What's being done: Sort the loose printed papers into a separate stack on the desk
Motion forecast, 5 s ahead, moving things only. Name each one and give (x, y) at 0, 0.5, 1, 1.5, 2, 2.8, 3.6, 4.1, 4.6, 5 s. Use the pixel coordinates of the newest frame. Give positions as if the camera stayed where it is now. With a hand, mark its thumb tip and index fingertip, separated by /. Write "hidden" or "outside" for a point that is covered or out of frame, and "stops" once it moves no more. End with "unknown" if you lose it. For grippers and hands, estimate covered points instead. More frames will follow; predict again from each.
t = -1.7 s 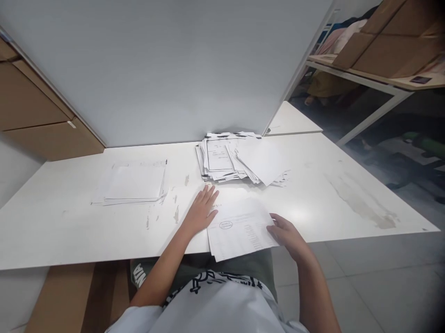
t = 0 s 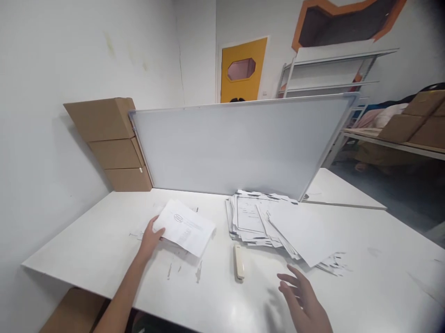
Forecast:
printed sheets with oval stamp: (184, 228) (172, 220) stops
left hand: (165, 227)/(161, 217) (155, 226)/(151, 222) (156, 227)/(155, 223) (155, 227)/(154, 223) (155, 228)/(154, 224) (155, 228)/(154, 224) (155, 229)/(154, 224) (155, 228)/(154, 224) (155, 229)/(154, 224) (156, 227)/(151, 217)
right hand: (284, 279)/(287, 267) (305, 276)/(305, 266) (295, 253)/(299, 241) (301, 247)/(312, 242) (301, 250)/(313, 243) (304, 251)/(309, 243) (301, 251)/(311, 243) (300, 250)/(311, 243) (299, 249)/(309, 242) (310, 249)/(307, 245)

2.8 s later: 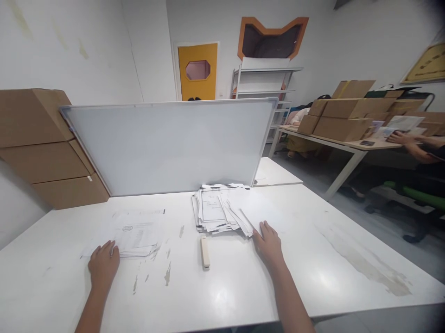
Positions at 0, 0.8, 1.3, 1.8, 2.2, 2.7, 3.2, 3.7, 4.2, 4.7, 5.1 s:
blank-faced white sheets: hidden hidden hidden hidden (267, 211) (260, 209) (262, 211) (190, 281) (198, 311) (203, 323) (199, 317)
left hand: (114, 247)/(113, 243) (115, 248)/(113, 242) (114, 247)/(113, 242) (114, 248)/(112, 242) (115, 245)/(107, 235) (176, 267)/(182, 254) (167, 257)/(174, 248) (176, 285)/(176, 279) (170, 304)/(170, 303) (166, 313)/(166, 310) (164, 309)/(166, 304)
right hand: (256, 231)/(260, 223) (254, 231)/(261, 223) (253, 231)/(260, 223) (253, 230)/(259, 222) (259, 228)/(258, 225) (250, 230)/(256, 219) (263, 227)/(256, 223) outside/(178, 326) (239, 303)/(244, 277) (242, 312)/(237, 286) (237, 308)/(232, 291)

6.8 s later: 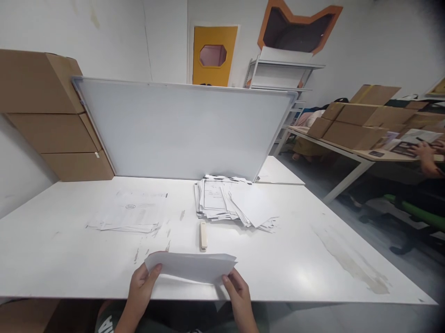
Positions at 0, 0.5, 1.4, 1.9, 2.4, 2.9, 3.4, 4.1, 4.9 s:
blank-faced white sheets: (192, 267) (212, 280) (227, 281) (227, 278) (227, 274) (227, 271) (229, 270) (229, 266) (257, 223)
left hand: (161, 263)/(164, 257) (183, 269)/(185, 259) (193, 252)/(197, 247) (191, 251)/(198, 243) (196, 251)/(202, 244) (199, 254)/(210, 242) (193, 258)/(209, 246) (196, 252)/(208, 239) (191, 244)/(200, 236)
right hand: (224, 275)/(218, 270) (237, 274)/(233, 271) (250, 269)/(248, 280) (249, 269)/(246, 277) (249, 270)/(247, 278) (251, 268)/(246, 272) (251, 265)/(245, 268) (252, 262)/(242, 265) (278, 235)/(273, 232)

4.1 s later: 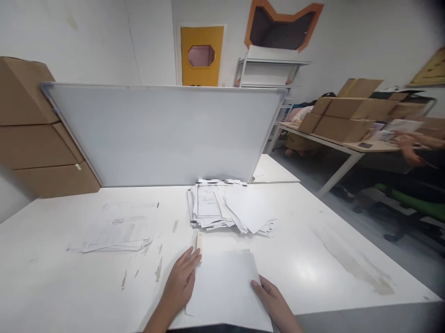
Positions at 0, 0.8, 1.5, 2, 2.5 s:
blank-faced white sheets: (226, 289) (254, 236) (118, 234) (118, 228) (118, 228)
left hand: (191, 270)/(203, 254) (186, 261)/(195, 251) unknown
right hand: (251, 278)/(242, 280) (278, 247)/(272, 241) (141, 230)/(153, 216) (224, 211)/(233, 201) (258, 229)/(259, 224)

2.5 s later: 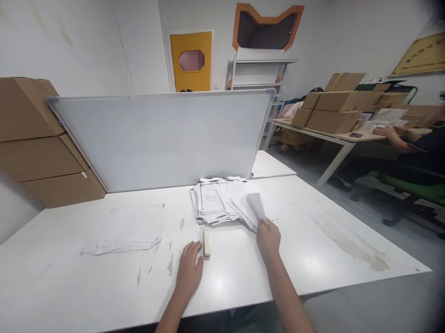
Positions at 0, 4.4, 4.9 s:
blank-faced white sheets: (259, 207) (228, 272) (228, 274)
right hand: (261, 220)/(261, 217) (243, 253)/(238, 245) (242, 254)/(239, 246)

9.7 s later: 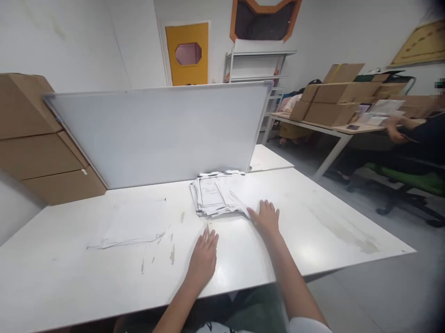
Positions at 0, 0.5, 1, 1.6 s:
cream stapler: (209, 230) (199, 233) stops
left hand: (213, 252)/(220, 236) (204, 250)/(209, 235) stops
right hand: (250, 209)/(258, 202) (268, 213)/(276, 207) (260, 212)/(265, 204) (261, 211)/(262, 207)

